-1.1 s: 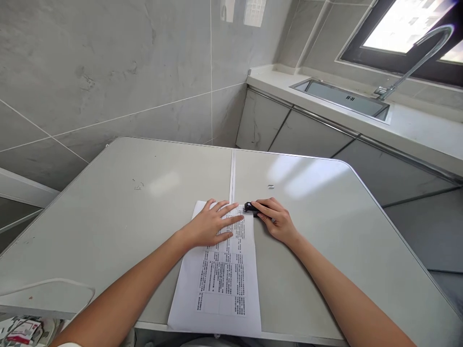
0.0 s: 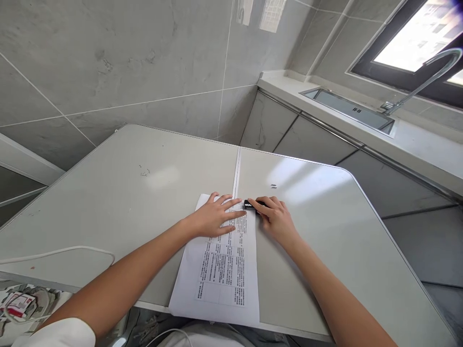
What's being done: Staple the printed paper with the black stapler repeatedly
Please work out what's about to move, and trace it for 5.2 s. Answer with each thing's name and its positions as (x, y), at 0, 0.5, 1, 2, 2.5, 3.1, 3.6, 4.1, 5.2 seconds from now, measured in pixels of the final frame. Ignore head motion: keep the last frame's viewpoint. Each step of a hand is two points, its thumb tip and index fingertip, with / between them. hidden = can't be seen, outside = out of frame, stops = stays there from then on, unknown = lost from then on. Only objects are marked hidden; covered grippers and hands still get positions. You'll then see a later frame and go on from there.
black stapler with orange end: (255, 205) (260, 204) (246, 211) (274, 237) (276, 238) (271, 247) (238, 235) (199, 219) (199, 221)
printed white paper: (219, 258) (218, 255) (219, 255) (270, 261) (270, 261) (269, 270) (232, 257) (189, 240) (189, 243)
small strip of staples: (273, 186) (273, 186) (273, 186) (273, 186) (273, 186) (273, 186) (273, 186) (273, 186) (202, 171)
left hand: (235, 228)/(247, 213) (235, 227)/(247, 213) (219, 187)/(220, 193) (192, 169)/(182, 182) (191, 170)/(180, 182) (193, 172)/(181, 184) (189, 167)/(175, 178) (175, 161)/(162, 173) (180, 163)/(168, 174)
right hand: (263, 210)/(248, 200) (270, 211)/(260, 195) (255, 220)/(256, 208) (297, 260)/(286, 238) (304, 197)/(305, 205) (254, 229)/(242, 224) (223, 217)/(210, 211) (188, 203)/(178, 197) (204, 175)/(197, 172)

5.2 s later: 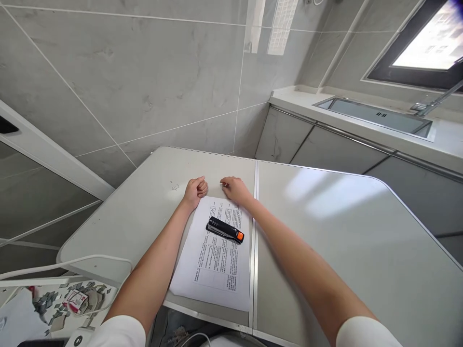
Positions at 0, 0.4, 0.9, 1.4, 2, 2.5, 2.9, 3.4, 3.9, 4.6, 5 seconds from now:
black stapler with orange end: (225, 230) (225, 230) (225, 230) (225, 230) (225, 230) (225, 230) (225, 230) (242, 231) (253, 232) (263, 229) (263, 229)
printed white paper: (217, 252) (217, 252) (217, 252) (217, 252) (217, 252) (216, 251) (217, 252) (234, 252) (253, 250) stops
left hand: (206, 177)/(195, 188) (207, 178)/(195, 189) (209, 178)/(196, 189) (212, 179)/(201, 190) (227, 201)/(227, 199) (228, 199)/(227, 201) (223, 191)/(223, 194) (223, 194)/(221, 199) (229, 204)/(230, 207) (230, 224)/(242, 217) (243, 233)/(246, 227)
right hand: (226, 188)/(219, 185) (244, 186)/(241, 187) (339, 212)/(338, 212) (334, 210)/(333, 210) (270, 220)/(265, 221) (247, 226)/(244, 222) (249, 228)/(243, 232) (267, 230)/(260, 233) (284, 229)/(277, 226) (271, 235)/(273, 221) (274, 234)/(279, 234)

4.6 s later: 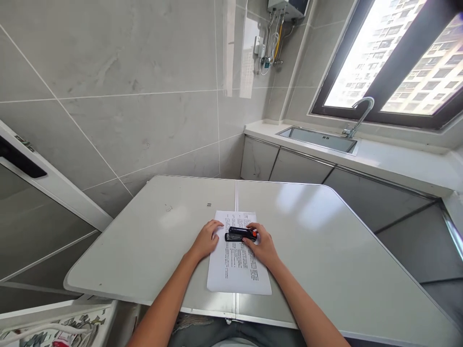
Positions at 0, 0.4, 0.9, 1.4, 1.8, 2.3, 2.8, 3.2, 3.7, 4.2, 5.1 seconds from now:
black stapler with orange end: (241, 234) (241, 235) (242, 236) (241, 241) (236, 245) (236, 246) (238, 245) (246, 245) (240, 256) (245, 268) (245, 268)
left hand: (216, 234)/(225, 227) (227, 240)/(228, 235) (226, 243)/(227, 234) (220, 226)/(220, 217) (218, 226)/(224, 224) (222, 231)/(226, 226) (221, 229)/(225, 225) (210, 219)/(214, 219) (214, 237)/(218, 232) (217, 248)/(219, 244) (219, 244)/(216, 246)
right hand: (247, 238)/(248, 227) (248, 236)/(253, 237) (249, 235)/(251, 235) (245, 240)/(241, 235) (241, 248)/(233, 247) (242, 248)/(233, 247) (247, 245)/(237, 242) (245, 240)/(247, 235) (241, 249)/(242, 240) (226, 250)/(221, 251) (222, 244)/(213, 243)

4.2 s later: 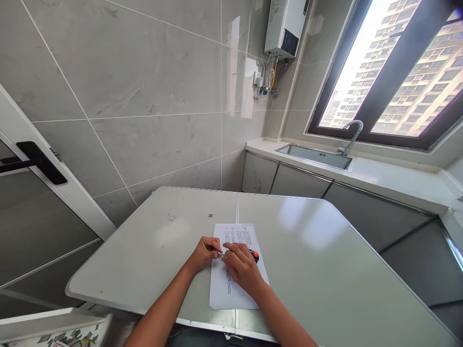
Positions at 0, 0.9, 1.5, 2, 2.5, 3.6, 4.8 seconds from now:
small strip of staples: (211, 215) (211, 215) (211, 215) (211, 215) (212, 214) (214, 240) (223, 252)
left hand: (218, 256)/(220, 253) (220, 253)/(216, 255) (211, 233)/(207, 248) (211, 231)/(206, 246) (210, 222)/(216, 215) (216, 241)/(219, 242) (228, 256)/(227, 254)
right hand: (227, 258)/(222, 259) (223, 252)/(214, 251) (264, 216)/(263, 214) (268, 224)/(268, 222) (271, 236)/(272, 242) (271, 237)/(272, 243) (237, 258)/(239, 251)

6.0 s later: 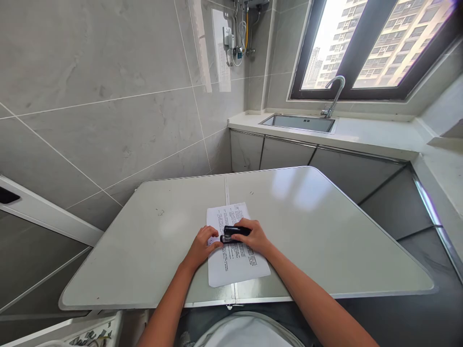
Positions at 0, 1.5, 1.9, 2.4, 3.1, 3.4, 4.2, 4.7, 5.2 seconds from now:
black stapler with orange end: (235, 234) (252, 209) (251, 209) (251, 210) (252, 208) (264, 203) (251, 235) (262, 236) (262, 236)
printed white paper: (234, 247) (238, 249) (237, 250) (238, 251) (238, 252) (237, 246) (254, 244) (268, 244) (268, 244)
left hand: (221, 241)/(218, 239) (226, 249)/(228, 238) (226, 250)/(228, 238) (226, 249)/(227, 239) (225, 250)/(227, 239) (223, 245)/(227, 235) (208, 231)/(211, 228) stops
right hand: (232, 235)/(234, 229) (255, 210)/(248, 204) (254, 210)/(247, 204) (254, 211)/(246, 206) (259, 216)/(248, 203) (268, 208)/(268, 201) (254, 240)/(256, 238) (274, 223)/(275, 220) (287, 210)/(290, 214)

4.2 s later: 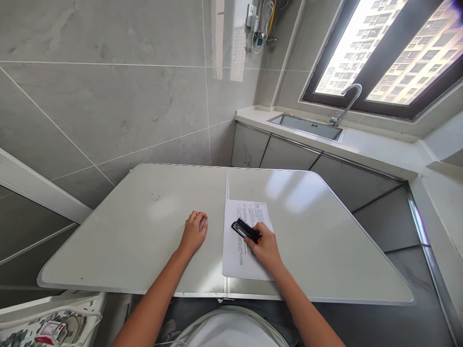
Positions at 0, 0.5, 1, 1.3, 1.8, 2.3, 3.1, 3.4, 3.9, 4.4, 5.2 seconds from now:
black stapler with orange end: (246, 231) (257, 234) (257, 234) (257, 234) (256, 232) (242, 246) (200, 226) (214, 218) (234, 221) (259, 232) (273, 250)
printed white paper: (249, 240) (262, 242) (262, 242) (262, 242) (262, 242) (246, 257) (210, 236) (221, 229) (239, 232) (260, 242) (272, 259)
left hand: (205, 223)/(208, 220) (205, 223)/(207, 221) (205, 222)/(207, 221) (204, 223)/(207, 222) (204, 219)/(210, 215) (196, 214)/(201, 212) (171, 194)/(172, 197) (176, 195)/(176, 198) (219, 256)/(214, 238) (230, 259)/(241, 260) (239, 272)/(251, 262)
right hand: (250, 237)/(253, 235) (273, 222)/(273, 220) (285, 211)/(287, 215) (285, 211)/(288, 215) (263, 241)/(257, 220) (246, 255)/(236, 238) (199, 234)/(196, 224) (212, 223)/(211, 220) (234, 226)/(232, 220) (259, 235)/(257, 228) (278, 254)/(270, 242)

